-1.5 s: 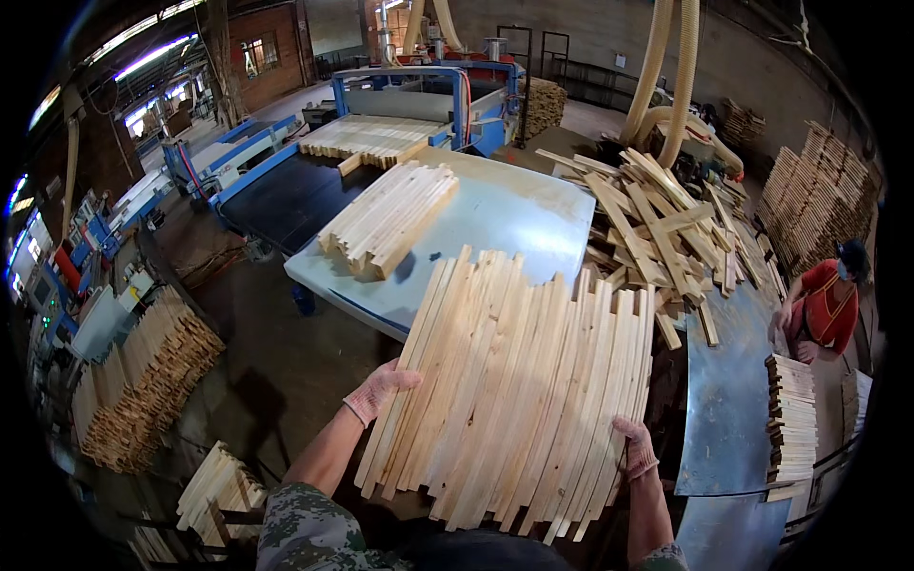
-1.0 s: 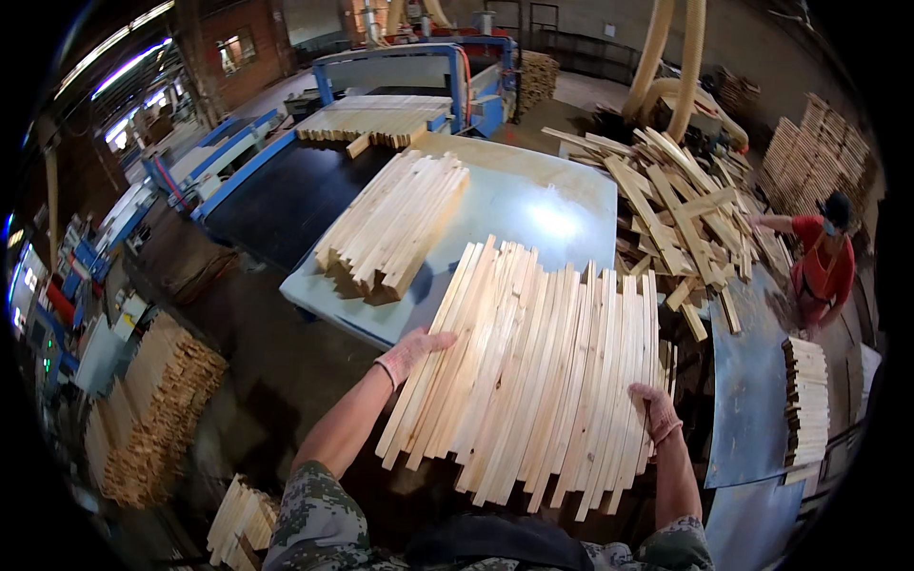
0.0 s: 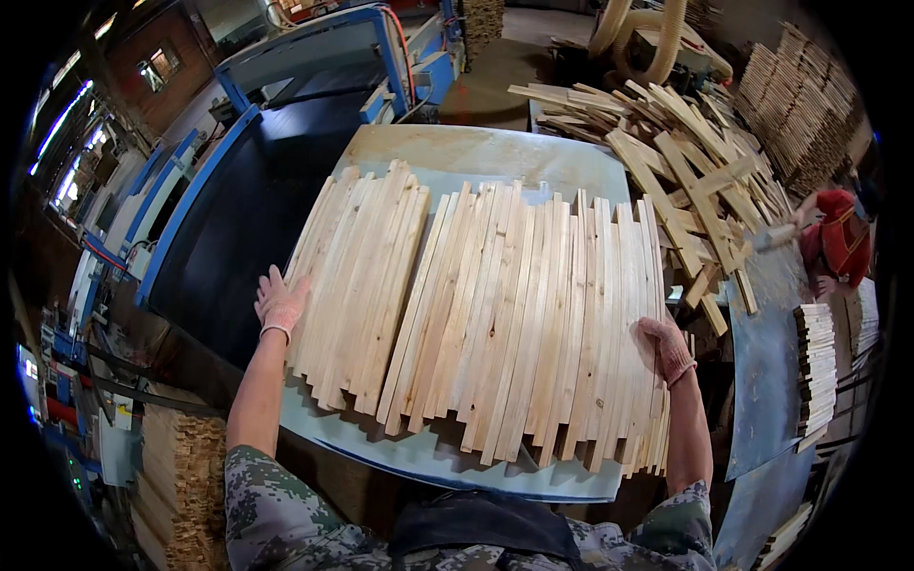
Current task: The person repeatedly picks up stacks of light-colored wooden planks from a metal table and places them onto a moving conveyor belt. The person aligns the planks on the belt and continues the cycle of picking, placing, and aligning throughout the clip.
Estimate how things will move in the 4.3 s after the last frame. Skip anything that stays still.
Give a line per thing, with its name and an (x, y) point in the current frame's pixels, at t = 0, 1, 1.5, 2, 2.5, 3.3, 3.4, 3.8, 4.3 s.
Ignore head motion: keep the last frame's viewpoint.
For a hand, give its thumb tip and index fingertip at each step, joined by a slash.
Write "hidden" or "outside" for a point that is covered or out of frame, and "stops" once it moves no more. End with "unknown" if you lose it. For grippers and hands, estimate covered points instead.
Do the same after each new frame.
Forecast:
wide bundle of pale wooden strips: (528, 325) (334, 290) (271, 265) (276, 262) (263, 260) stops
small bundle of pale wooden strips: (357, 285) (226, 260) (198, 239) stops
left hand: (308, 277)/(275, 265) (207, 259)/(193, 253) (192, 277)/(182, 268) (195, 269)/(185, 262) (195, 298)/(185, 293) (143, 266)/(133, 260) (142, 270)/(131, 260) (159, 306)/(171, 309) (307, 426)/(315, 421)
right hand: (642, 320)/(637, 315) (367, 289)/(372, 288) (273, 250)/(290, 253) (285, 248)/(310, 258) (300, 286)/(317, 269) (315, 290)/(344, 271) (311, 287)/(341, 269) (293, 300)/(321, 292) (324, 494)/(332, 487)

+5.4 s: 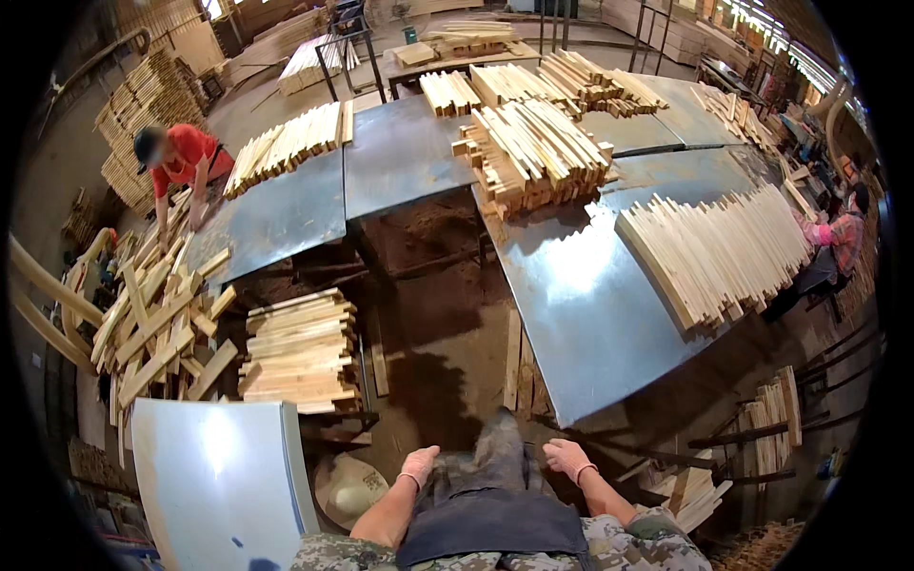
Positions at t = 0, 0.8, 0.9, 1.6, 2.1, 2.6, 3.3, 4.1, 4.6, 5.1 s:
bundle of pale wooden strips: (310, 133) (310, 133) (310, 133) (310, 133) (309, 124) (315, 134) (319, 134) (366, 186) (370, 189) (376, 211)
left hand: (430, 451)/(433, 457) (370, 328)/(371, 334) (366, 296)/(368, 299) (310, 200)/(306, 210) (276, 184)/(265, 200) (284, 186)/(276, 193) (300, 184)/(289, 182) (336, 248)/(326, 249) (330, 216)/(327, 224) (342, 229)/(345, 238)
right hand: (545, 450)/(548, 453) (435, 262)/(444, 263) (423, 255)/(430, 257) (380, 175)/(393, 168) (351, 151)/(360, 142) (350, 139)/(357, 133) (351, 135)/(361, 136) (435, 190)/(445, 188) (422, 182)/(433, 184) (441, 194)/(444, 203)

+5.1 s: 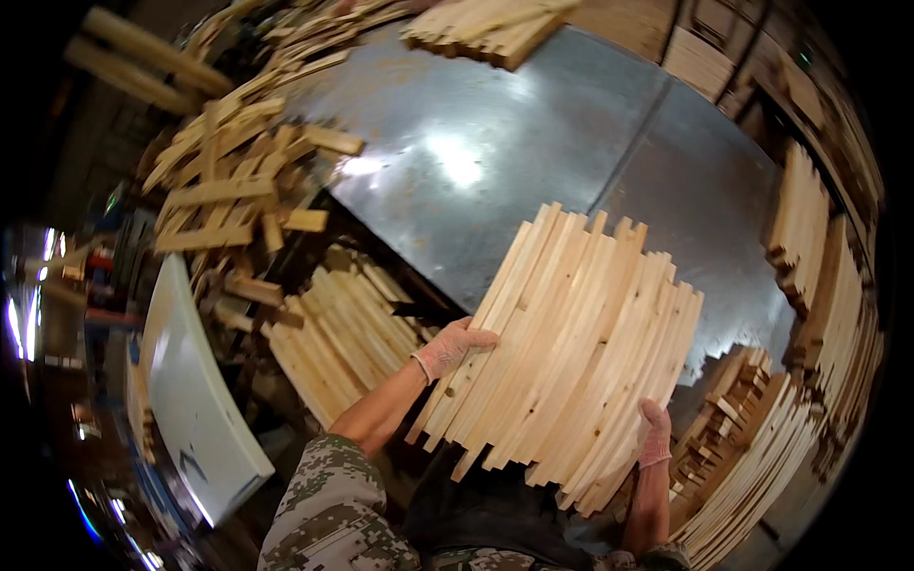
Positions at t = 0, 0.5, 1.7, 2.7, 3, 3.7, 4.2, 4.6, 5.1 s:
bundle of pale wooden strips: (564, 354) (388, 386) (197, 469) (179, 437) stops
single wooden strip: hidden hidden hidden (137, 476) (128, 464) (118, 422) (118, 410) (117, 400) (120, 393)
left hand: (496, 336)/(499, 324) (311, 418)/(317, 387) (178, 484)/(192, 481) (149, 455)/(160, 447) (150, 470)/(154, 458) (180, 508)/(177, 501) stops
right hand: (650, 398)/(644, 391) (539, 360)/(529, 328) (202, 428)/(205, 432) (174, 516)/(171, 492) (166, 491)/(164, 473) (144, 432)/(144, 421) (143, 424)/(142, 414) (141, 410)/(142, 403) (141, 398)/(146, 394)

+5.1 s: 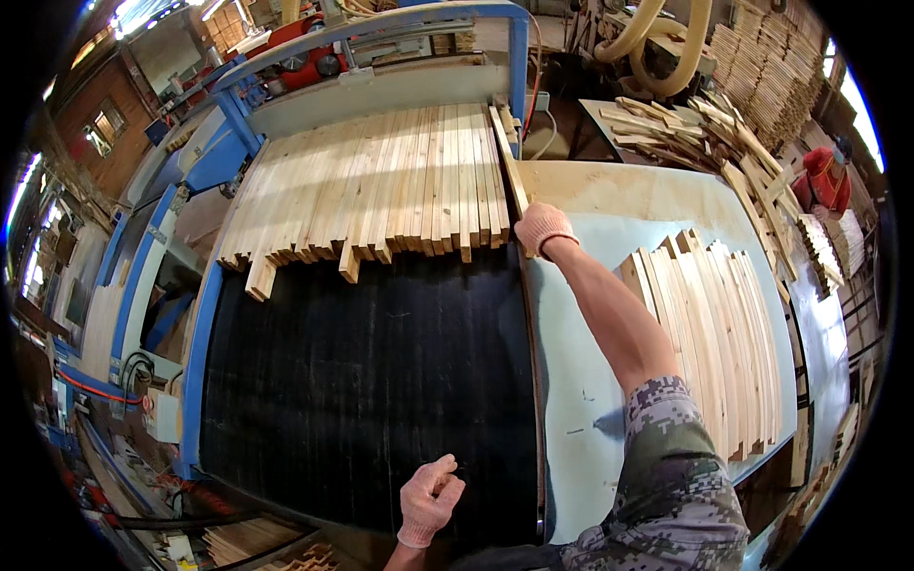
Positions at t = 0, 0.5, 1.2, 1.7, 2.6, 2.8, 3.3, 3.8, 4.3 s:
bundle of pale wooden strips: (707, 343) (707, 343) (707, 343) (662, 342) (629, 361) (616, 341) (624, 322) stops
left hand: (458, 480)/(450, 460) (449, 469)/(446, 452) (562, 472)/(562, 445) (573, 463)/(561, 433) (599, 447)/(573, 414) (589, 433)/(561, 401) (618, 473)/(619, 432) (640, 527)/(644, 514) (594, 484)/(585, 481)
right hand: (524, 220)/(529, 223) (517, 305)/(522, 295) (694, 464)/(701, 435) (755, 342)/(757, 342) (727, 347)/(725, 356) (718, 348)/(721, 348) (661, 511)/(687, 495) (580, 562)/(573, 562) outside

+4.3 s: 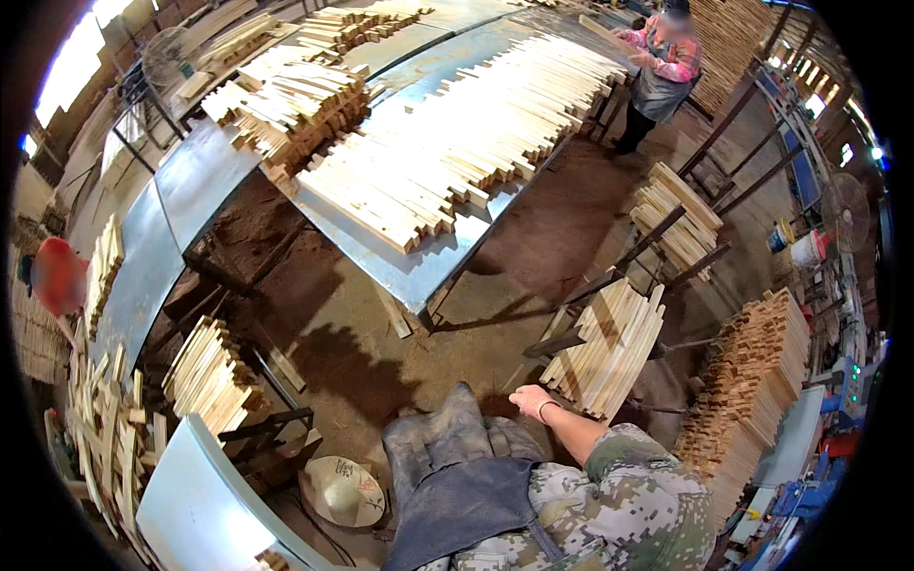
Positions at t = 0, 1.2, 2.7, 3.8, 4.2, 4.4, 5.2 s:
large bundle of pale wooden strips: (400, 178) (400, 178) (398, 223) (176, 464) (140, 507) (142, 497) (166, 505)
left hand: (407, 507)/(411, 513) (338, 266)/(345, 274) (356, 290)/(363, 292) (246, 547)/(248, 536) (210, 565)/(224, 563) (205, 556)/(218, 555) (215, 551)/outside
right hand: (513, 401)/(517, 405) (536, 169)/(543, 171) (475, 196)/(473, 206) (226, 278)/(230, 278) (128, 364)/(140, 376) (129, 377)/(143, 389) (137, 413)/(152, 420)

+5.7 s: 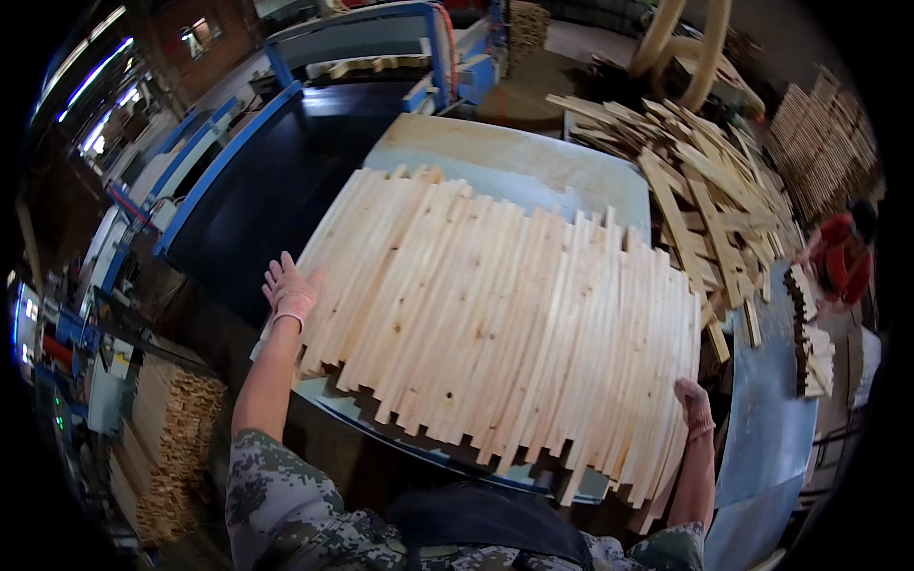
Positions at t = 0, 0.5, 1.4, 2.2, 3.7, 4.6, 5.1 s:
bundle of pale wooden strips: (383, 278) (339, 264) (240, 232) (250, 219) stops
large bundle of pale wooden strips: (578, 350) (343, 285) (235, 223) (209, 222) (179, 224) (175, 179) (175, 179)
narrow bunch of wooden strips: hidden hidden hidden (332, 282) (367, 288) stops
left hand: (322, 273)/(287, 255) (271, 258)/(258, 250) (211, 235)/(204, 229) (293, 285)/(299, 254) (173, 233)/(160, 224) (226, 331)/(238, 334) (271, 382)/(269, 385)
right hand: (686, 385)/(679, 381) (645, 370)/(642, 370) (346, 260)/(350, 266) (311, 239)/(342, 213) (332, 236)/(346, 240) (327, 251)/(344, 247) (260, 347)/(272, 341)

